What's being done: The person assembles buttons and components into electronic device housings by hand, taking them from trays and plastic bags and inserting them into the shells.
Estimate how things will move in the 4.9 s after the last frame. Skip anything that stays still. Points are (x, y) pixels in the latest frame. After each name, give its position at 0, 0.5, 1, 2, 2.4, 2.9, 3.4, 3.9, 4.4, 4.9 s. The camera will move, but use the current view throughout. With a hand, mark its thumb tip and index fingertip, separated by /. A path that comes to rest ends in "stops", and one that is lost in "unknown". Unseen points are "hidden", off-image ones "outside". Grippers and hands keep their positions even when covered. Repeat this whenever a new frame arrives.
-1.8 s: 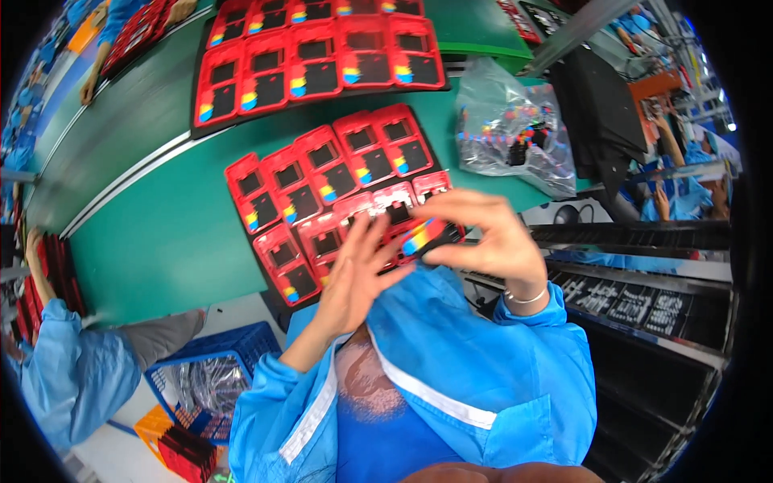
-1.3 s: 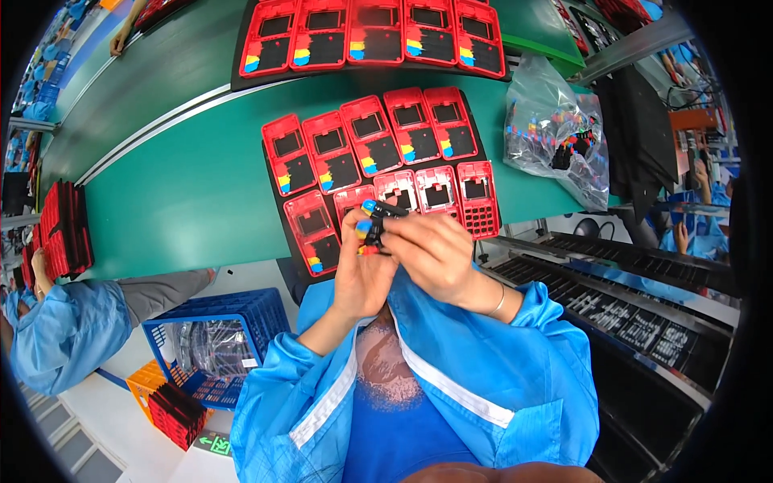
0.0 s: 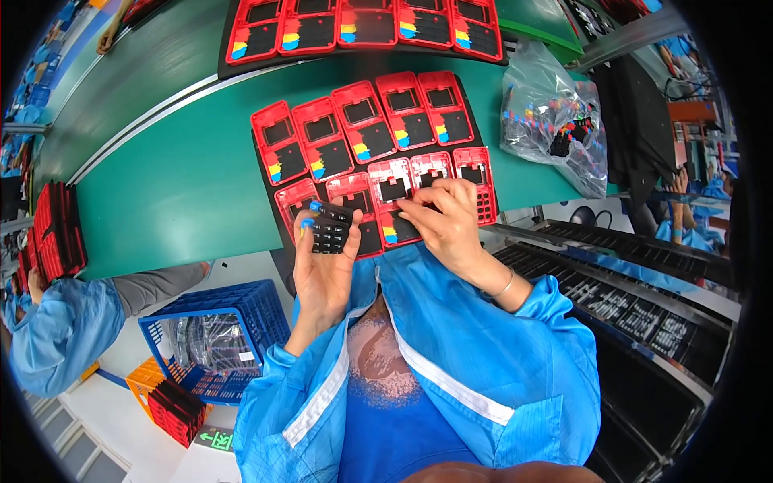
bunch of black keypads: (329, 228) (356, 227) (362, 221) (348, 216) (350, 226) (357, 229) (356, 218) hidden hidden hidden
black keypad with colored keys: hidden hidden hidden (366, 245) (442, 218) (439, 218) (440, 218) (441, 217) hidden hidden
black keypad with colored keys: hidden hidden hidden hidden hidden hidden (383, 239) (482, 214) (473, 212) (473, 209)
left hand: (302, 228)/(309, 211) (323, 228)/(334, 209) (346, 228)/(344, 197) (332, 224)/(326, 200) (331, 224)/(315, 192) (338, 224)/(326, 194) (354, 223)/(334, 189) (418, 262)/(433, 246) (433, 242)/(450, 211) (434, 243)/(447, 215)
right hand: (410, 219)/(408, 207) (387, 237)/(384, 213) (374, 260)/(370, 235) (391, 262)/(388, 253) (449, 241)/(445, 233) (450, 242)/(445, 232) (407, 234)/(406, 214) (490, 205)/(487, 195) (475, 235)/(478, 206) (486, 228)/(484, 201)

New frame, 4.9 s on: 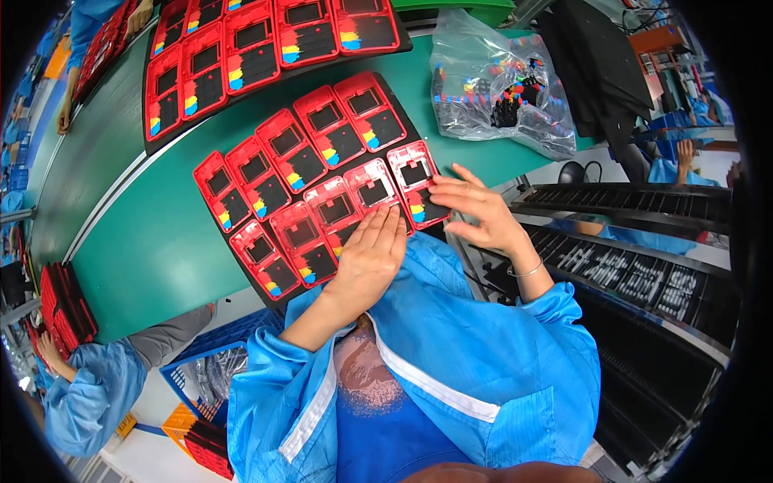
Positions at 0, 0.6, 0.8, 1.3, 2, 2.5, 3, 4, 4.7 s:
left hand: (393, 250)/(400, 219) (383, 254)/(399, 223) (399, 255)/(413, 224) (403, 259)/(414, 230) (413, 242)/(428, 209) (411, 249)/(425, 219) (407, 252)/(421, 221) (344, 166)/(352, 134) (291, 180)/(305, 152)
right hand: (445, 223)/(435, 196) (440, 219)/(430, 199) (434, 211)/(425, 192) (430, 208)/(424, 192) (451, 213)/(443, 202) (449, 223)/(440, 209) (453, 217)/(445, 205) (401, 137)/(386, 125) (373, 150)/(350, 139)

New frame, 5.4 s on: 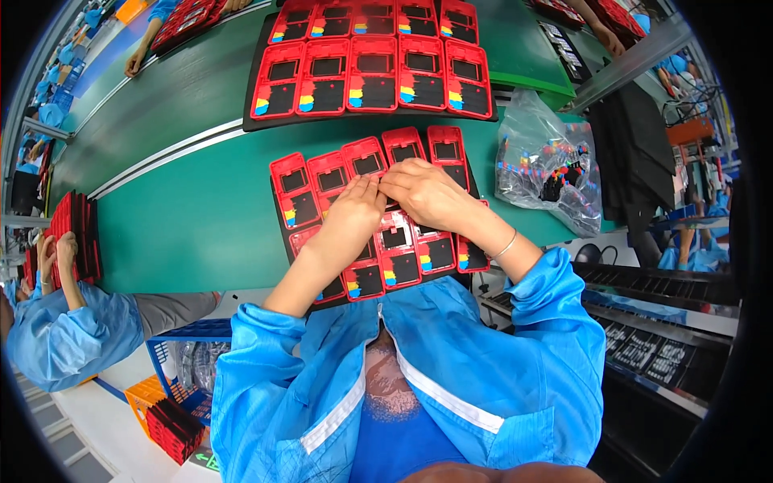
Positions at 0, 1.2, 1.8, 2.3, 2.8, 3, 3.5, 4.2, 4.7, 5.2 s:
left hand: (365, 208)/(377, 186) (289, 238)/(298, 212) (298, 272)/(304, 242) (332, 304)/(338, 273) (354, 306)/(366, 283) (355, 303)/(366, 278) (386, 300)/(398, 268) (392, 296)/(400, 263) (305, 278)/(301, 250) (304, 271)/(296, 256)
right hand: (398, 199)/(390, 189) (355, 212)/(347, 203) (369, 264)/(345, 249) (379, 304)/(360, 277) (403, 296)/(389, 262) (413, 294)/(406, 260) (424, 288)/(422, 255) (430, 280)/(430, 247) (446, 278)/(461, 246) (468, 226)/(475, 206)

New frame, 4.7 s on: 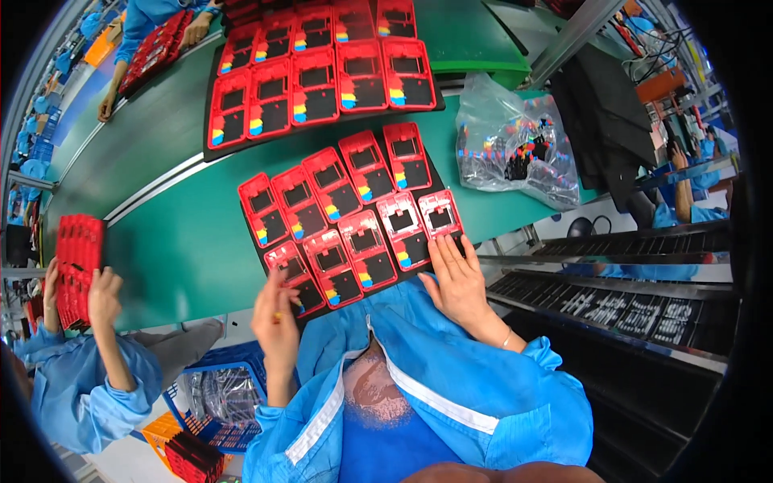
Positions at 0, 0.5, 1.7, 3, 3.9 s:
black tray of red phone housings: (347, 217) (352, 225) (316, 50) (317, 39) (320, 26)
left hand: (285, 295)/(276, 269) (285, 290)/(276, 276) (212, 95)/(212, 98) (237, 124)/(234, 100) (242, 129)/(238, 89)
right hand: (425, 276)/(434, 242) (438, 220)/(443, 199) (423, 43)/(424, 38) (416, 97)/(394, 52) (414, 102)/(392, 42)

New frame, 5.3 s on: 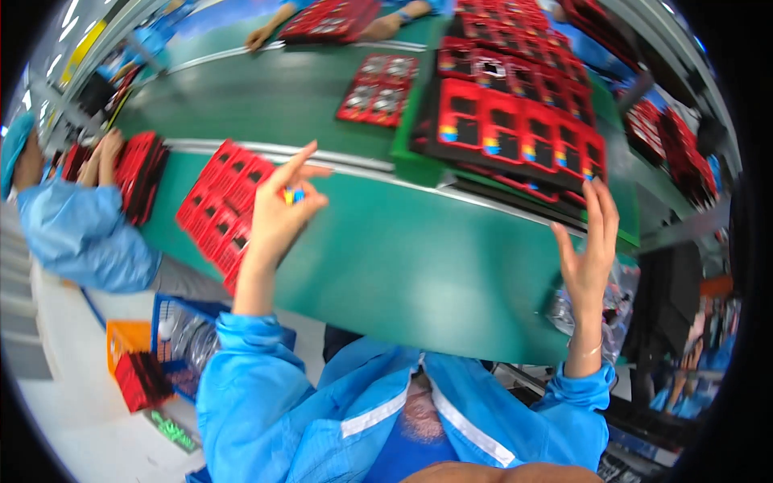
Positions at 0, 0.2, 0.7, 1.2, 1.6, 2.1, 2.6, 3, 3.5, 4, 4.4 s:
black tray of red phone housings: (236, 215) (236, 215) (240, 216) (371, 257) (455, 269) stops
bunch of black keypads: (291, 196) (273, 318) (251, 354) (296, 329) (416, 318) (404, 311) hidden hidden hidden hidden hidden
black keypad with colored keys: hidden hidden hidden hidden hidden hidden (411, 213) (390, 241) (391, 240) hidden hidden
black keypad with colored keys: hidden hidden hidden hidden hidden hidden (377, 296) (371, 295) (372, 291) (424, 235) (431, 242)
left hand: (321, 203)/(309, 150) (242, 295)/(264, 271) (219, 346)/(231, 334) (271, 323)/(284, 302) (411, 322)/(409, 282) (407, 323)/(405, 281) (374, 300)/(374, 274) (371, 301)/(371, 277) (369, 296)/(369, 273) (399, 256)/(399, 226) (405, 272)/(406, 237)
right hand: (549, 230)/(573, 182) (373, 271)/(376, 247) (286, 222)/(291, 227) (461, 265)/(464, 268) (510, 284)/(515, 267) (411, 314)/(415, 300) (416, 226)/(420, 219) (393, 261)/(390, 244) (403, 258)/(396, 239) (431, 244)/(433, 230) (436, 242)/(438, 227)

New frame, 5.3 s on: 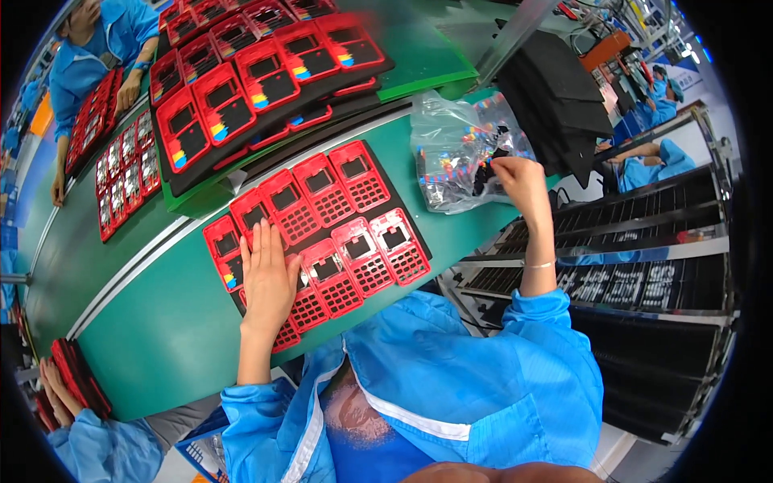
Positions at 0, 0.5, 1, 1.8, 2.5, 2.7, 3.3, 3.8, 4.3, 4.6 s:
bunch of black keypads: (493, 167) (481, 174) (480, 171) (465, 175) (387, 244) (333, 272) (290, 279) (290, 293) (294, 292) (299, 287)
black keypad with colored keys: hidden hidden hidden hidden hidden hidden (299, 267) (300, 223) (298, 224) (295, 228)
left hand: (296, 258)/(272, 229) (283, 252)/(264, 227) (289, 252)/(272, 229) (285, 260)/(270, 238) (296, 266)/(297, 227) (303, 260)/(324, 231) (267, 285)/(265, 259) (266, 301)/(265, 275) (272, 299)/(271, 272) (278, 296)/(271, 269)
right hand: (491, 165)/(492, 162) (468, 183)/(484, 174) (465, 183)/(474, 176) (455, 184)/(451, 172) (407, 240)/(377, 223) (341, 271)/(309, 259) (314, 252)/(308, 243) (303, 207)/(302, 202) (311, 222)/(304, 218) (305, 249)/(294, 239)

